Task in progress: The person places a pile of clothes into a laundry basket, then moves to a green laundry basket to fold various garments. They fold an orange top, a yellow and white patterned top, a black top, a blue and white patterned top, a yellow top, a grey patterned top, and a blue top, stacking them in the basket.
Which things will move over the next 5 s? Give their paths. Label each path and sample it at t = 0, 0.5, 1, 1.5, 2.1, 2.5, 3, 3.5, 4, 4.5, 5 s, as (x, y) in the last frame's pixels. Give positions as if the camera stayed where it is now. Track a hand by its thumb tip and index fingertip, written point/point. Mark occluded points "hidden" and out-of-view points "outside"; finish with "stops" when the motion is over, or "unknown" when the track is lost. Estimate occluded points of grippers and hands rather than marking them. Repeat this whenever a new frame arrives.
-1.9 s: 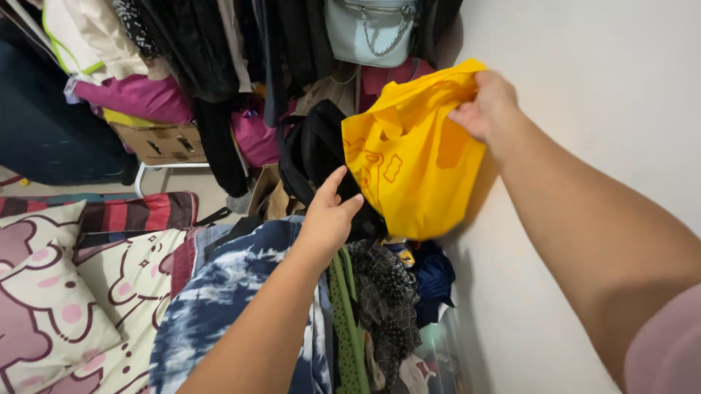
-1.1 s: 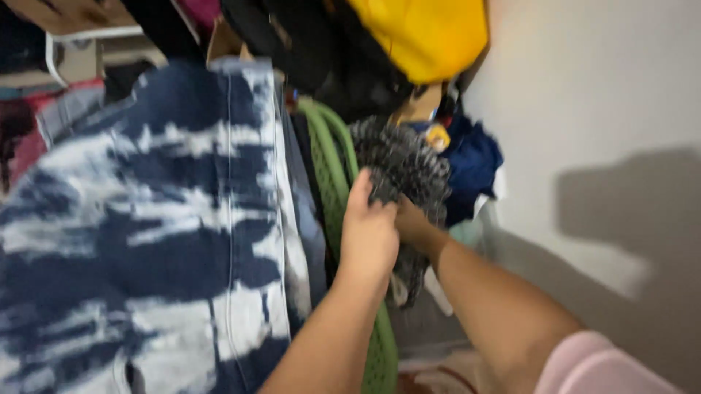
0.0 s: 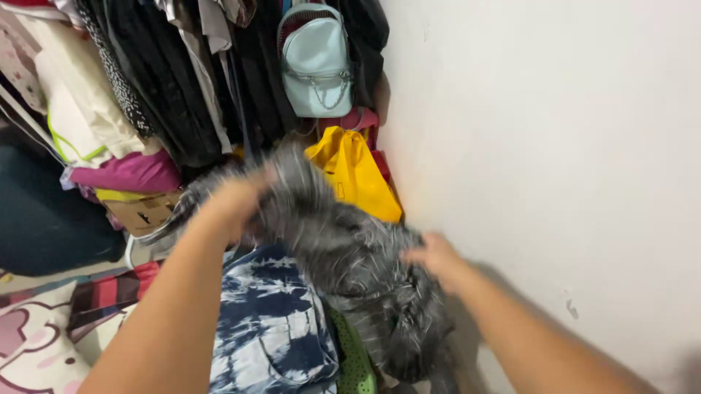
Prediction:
grey patterned top: (340, 257) (346, 238) (371, 289) (375, 298) (376, 294) (377, 275) (389, 258) (426, 246) (414, 329) (274, 143) (267, 340)
left hand: (267, 171)/(272, 181) (356, 278)/(335, 240) (331, 209)/(376, 220) (374, 241)/(382, 241) (299, 230)/(309, 221) (271, 230)/(272, 208) (307, 205)/(307, 207) (358, 214)/(370, 210) (411, 242)/(425, 243) (212, 61)/(241, 60) (196, 363)/(180, 379)
right hand: (407, 258)/(406, 243) (363, 172)/(348, 144) (387, 249)/(366, 257) (384, 315)/(376, 294) (464, 226)/(441, 220) (475, 214)/(462, 197) (471, 190)/(470, 197) (464, 175)/(439, 137) (426, 258)/(407, 243) (287, 111)/(288, 84) (271, 360)/(260, 366)

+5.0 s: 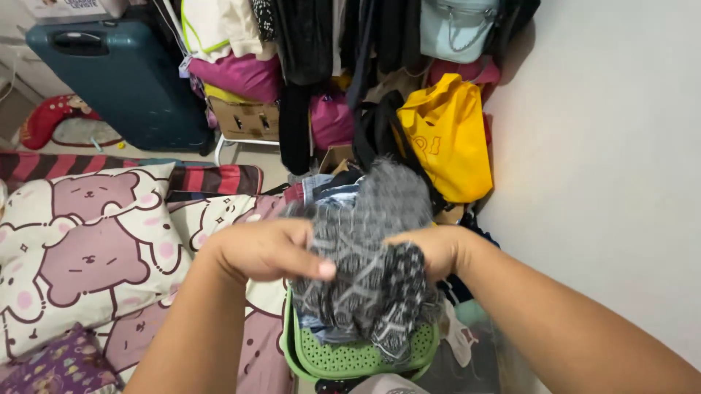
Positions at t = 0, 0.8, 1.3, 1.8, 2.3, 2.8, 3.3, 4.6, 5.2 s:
grey patterned top: (367, 263) (352, 236) (368, 170) stops
blue satin garment with white stripes: (469, 246) (469, 246) (469, 246) (469, 246) (476, 260) (528, 266) (397, 171) (354, 178) (353, 262)
left hand: (331, 261)/(308, 270) (354, 264)/(337, 224) (475, 277)/(480, 245) (461, 286)/(448, 267) (456, 281)/(439, 270) (475, 286)/(469, 258) (379, 219)/(363, 155) (358, 63)/(362, 38) (360, 242)/(355, 209)
right hand: (385, 281)/(370, 283) (350, 263)/(367, 231) (473, 291)/(489, 278) (490, 265)/(485, 278) (483, 271)/(488, 272) (553, 276)/(551, 260) (462, 182)/(438, 181) (405, 66)/(402, 27) (387, 272)/(383, 261)

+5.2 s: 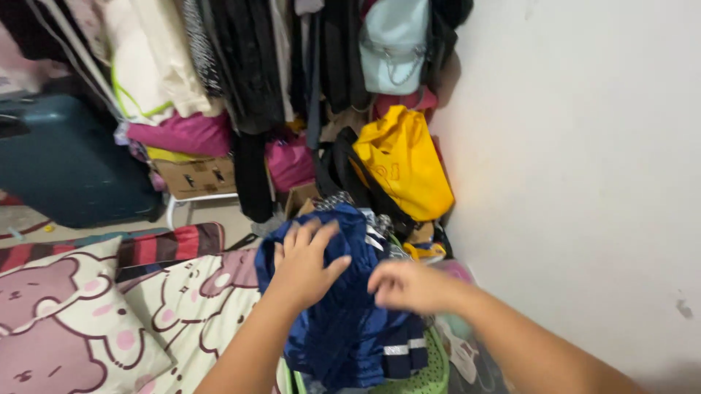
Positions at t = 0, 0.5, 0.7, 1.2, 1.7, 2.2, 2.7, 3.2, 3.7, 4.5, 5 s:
blue satin garment with white stripes: (340, 301) (328, 291) (326, 284) (332, 263) (336, 265) (329, 291) (274, 283) stops
white, yellow and blue patterned clothing bundle: (420, 284) (420, 284) (420, 284) (420, 284) (420, 284) (420, 284) (420, 284) (401, 319) (502, 284) (397, 213) (415, 189)
left hand: (347, 280)/(335, 247) (370, 330)/(355, 260) (369, 320)/(344, 255) (279, 173)/(290, 181) (257, 170)/(243, 159) (365, 277)/(341, 248) (470, 320)/(457, 302) (427, 356)/(404, 347) (486, 306)/(472, 276) (360, 121)/(351, 115) (346, 127)/(359, 99)
right hand: (381, 305)/(375, 294) (420, 300)/(404, 276) (380, 290)/(365, 277) (336, 167)/(326, 145) (369, 241)/(316, 223) (407, 290)/(387, 267) (476, 328)/(469, 314) (425, 347)/(432, 335) (515, 273)/(494, 270) (466, 175)/(461, 198) (499, 193)/(516, 190)

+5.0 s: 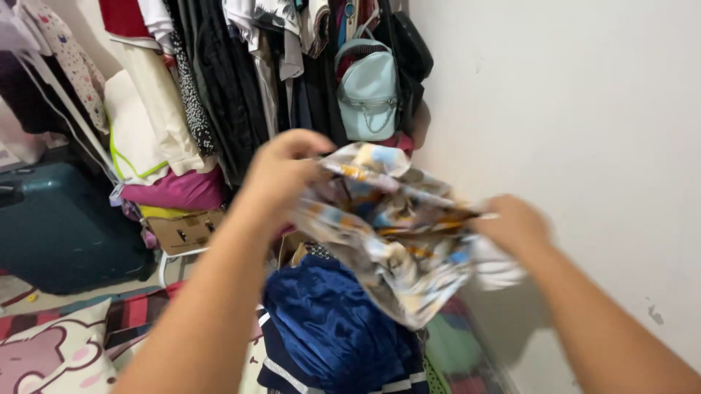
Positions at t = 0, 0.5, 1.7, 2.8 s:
white, yellow and blue patterned clothing bundle: (394, 230) (592, 316) hidden hidden
left hand: (325, 182)/(334, 157) (556, 293)/(558, 283) unknown
right hand: (471, 227)/(486, 223) (664, 283)/(640, 281) unknown

